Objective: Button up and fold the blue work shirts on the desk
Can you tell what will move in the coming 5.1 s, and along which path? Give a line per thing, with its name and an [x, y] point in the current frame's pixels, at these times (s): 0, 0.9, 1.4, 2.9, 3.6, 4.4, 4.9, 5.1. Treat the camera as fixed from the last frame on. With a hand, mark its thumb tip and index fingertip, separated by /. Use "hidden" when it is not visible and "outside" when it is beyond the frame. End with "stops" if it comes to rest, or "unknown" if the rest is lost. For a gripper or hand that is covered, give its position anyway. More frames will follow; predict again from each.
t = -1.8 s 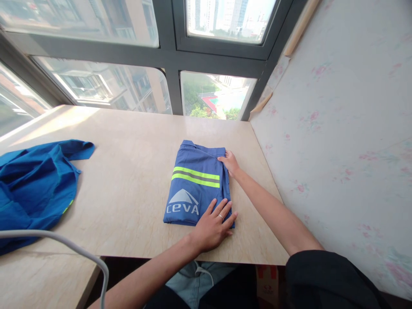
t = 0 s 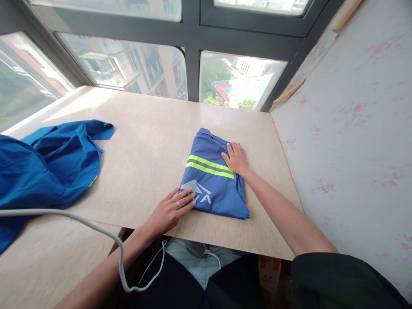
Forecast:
left hand: [180, 206]/[197, 203] [170, 204]/[184, 191] [190, 166]/[192, 152] [212, 176]/[210, 157] [205, 207]/[206, 182] [202, 207]/[202, 183] [185, 219]/[185, 193] [175, 217]/[180, 196]
right hand: [223, 154]/[228, 144] [223, 154]/[228, 144] [222, 154]/[228, 144] [207, 154]/[206, 142] [208, 152]/[209, 140] [212, 199]/[213, 181] [221, 202]/[220, 184] [220, 199]/[220, 183]

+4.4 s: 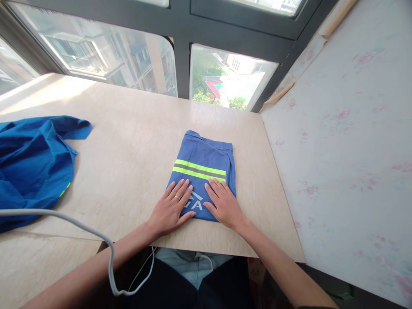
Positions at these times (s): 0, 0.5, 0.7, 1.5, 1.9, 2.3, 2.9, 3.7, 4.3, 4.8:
folded blue work shirt with CEVA logo: [202, 177] [202, 177] [202, 177] [202, 184] [206, 181] [230, 182] [260, 190] [262, 200] stops
unbuttoned blue work shirt: [33, 167] [33, 167] [33, 167] [33, 167] [33, 167] [33, 167] [33, 167] [33, 167] [33, 167] outside
left hand: [194, 214]/[193, 188] [175, 228]/[175, 200] [165, 226]/[170, 204] [193, 181]/[190, 165] [197, 181]/[194, 167] [220, 184]/[216, 169] [248, 190]/[240, 175] [220, 206]/[221, 192] [66, 205]/[62, 184] outside
right hand: [204, 204]/[205, 185] [213, 206]/[212, 188] [212, 203]/[212, 187] [182, 150]/[185, 137] [184, 151]/[186, 139] [217, 168]/[223, 154] [252, 190]/[254, 178] [252, 192]/[254, 180] [253, 195]/[254, 182] [255, 195]/[252, 188]

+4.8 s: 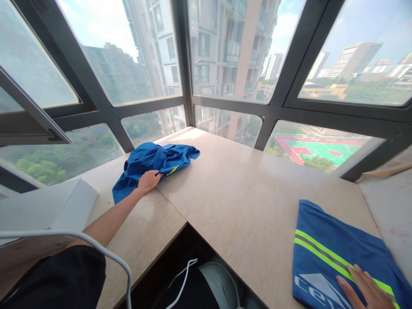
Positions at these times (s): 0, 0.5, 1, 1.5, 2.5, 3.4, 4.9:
unbuttoned blue work shirt: [149, 167] [174, 179] [222, 201] [226, 200] [211, 201] [232, 200] [267, 230]
right hand: [344, 286]/[339, 276] [323, 254]/[323, 265] [268, 213]/[275, 197] [245, 206]/[242, 196] [242, 199]/[240, 195] [282, 186]/[287, 181] [367, 269]/[339, 247]

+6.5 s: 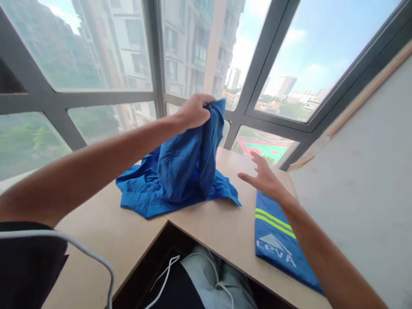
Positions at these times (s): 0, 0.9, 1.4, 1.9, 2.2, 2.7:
unbuttoned blue work shirt: [182, 167] [200, 194] [202, 195] [182, 199] stops
left hand: [213, 127]/[226, 126] [153, 205]/[137, 199] [145, 204]/[137, 200] [118, 197]/[97, 194] [162, 188]/[162, 178] [195, 192]/[199, 178]
right hand: [238, 177]/[247, 153] [241, 174]/[249, 167] [183, 189]/[181, 176] [205, 174]/[203, 174] [204, 194]/[202, 188] [224, 192]/[225, 185]

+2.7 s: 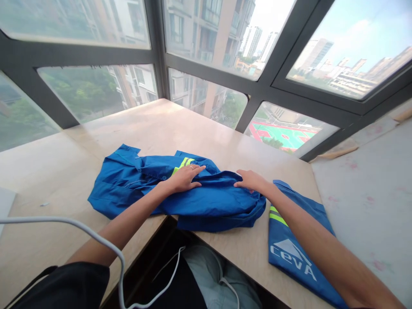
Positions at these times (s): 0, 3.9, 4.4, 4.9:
unbuttoned blue work shirt: [183, 193] hidden hidden [227, 202]
right hand: [235, 185]/[236, 175] [248, 191]/[248, 183] unknown

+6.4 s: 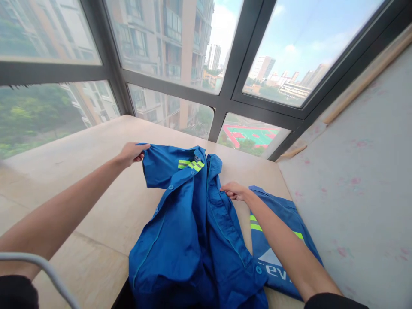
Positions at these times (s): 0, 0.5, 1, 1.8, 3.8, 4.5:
unbuttoned blue work shirt: [192, 227] [177, 218] [175, 214] [173, 220] [180, 217] [184, 216]
right hand: [220, 192]/[226, 189] [241, 172]/[241, 169] [209, 183]/[204, 173] [211, 180]/[212, 176] [237, 172]/[244, 167] [245, 162]/[248, 161]

